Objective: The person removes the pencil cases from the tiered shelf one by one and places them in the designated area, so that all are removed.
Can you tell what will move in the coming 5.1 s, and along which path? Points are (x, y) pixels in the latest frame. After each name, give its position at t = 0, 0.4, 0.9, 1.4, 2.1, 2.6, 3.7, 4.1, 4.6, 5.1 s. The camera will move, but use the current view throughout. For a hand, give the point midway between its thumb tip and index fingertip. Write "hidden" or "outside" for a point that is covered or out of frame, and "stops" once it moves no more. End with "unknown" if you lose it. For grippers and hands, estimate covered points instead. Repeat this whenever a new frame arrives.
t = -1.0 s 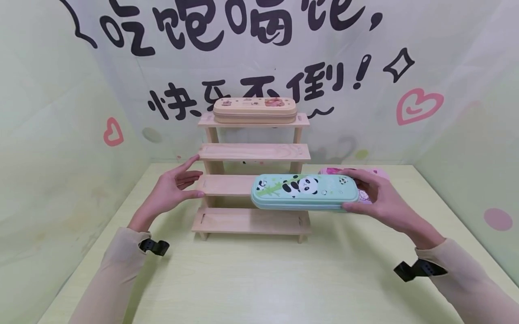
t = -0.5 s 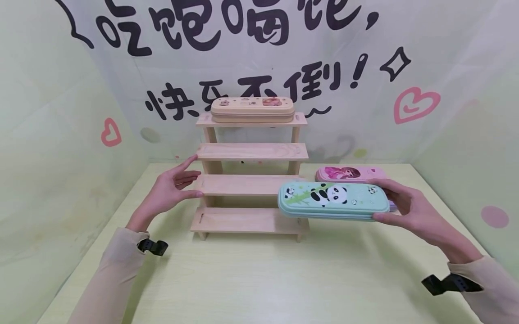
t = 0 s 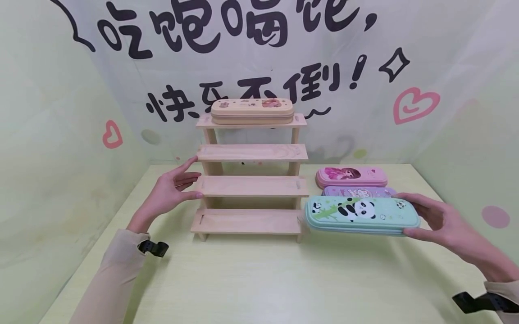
mint green panda pencil case: (362, 214) (382, 221) (382, 224) (379, 222) (378, 221) (377, 221) (377, 222) (377, 222) (371, 221) (371, 221)
right hand: (403, 215) (421, 223) (419, 226) (414, 222) (410, 220) (410, 220) (410, 219) (410, 220) (416, 212) (391, 189)

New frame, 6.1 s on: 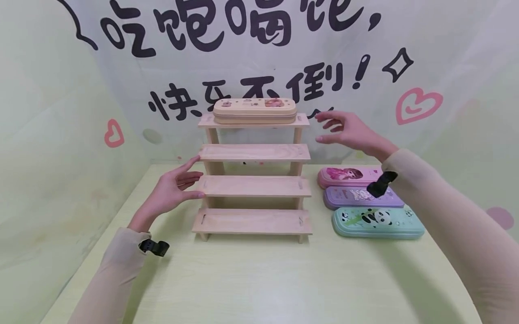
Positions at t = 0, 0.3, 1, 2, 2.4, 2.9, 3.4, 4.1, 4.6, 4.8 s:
peach cartoon pencil case: (255, 110) (255, 110) (255, 110) (257, 112) (258, 112) (261, 113) (268, 118) (286, 127) (301, 142) (307, 150)
right hand: (317, 128) (307, 116) (286, 104) (286, 108) (287, 108) (291, 111) (298, 115) (319, 126) (335, 142) (342, 150)

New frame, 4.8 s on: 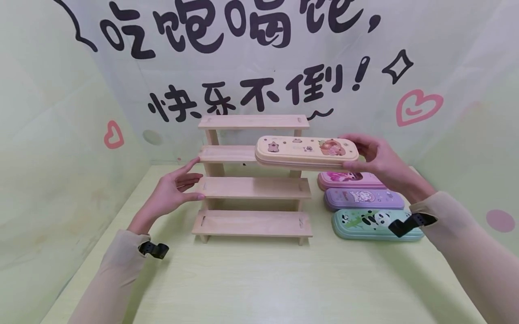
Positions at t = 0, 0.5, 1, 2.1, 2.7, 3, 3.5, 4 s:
peach cartoon pencil case: (307, 152) (324, 175) (352, 199) (397, 250) (399, 253) (397, 253) stops
right hand: (342, 152) (361, 175) (390, 200) (438, 248) (440, 251) (439, 252) (434, 254) (433, 255)

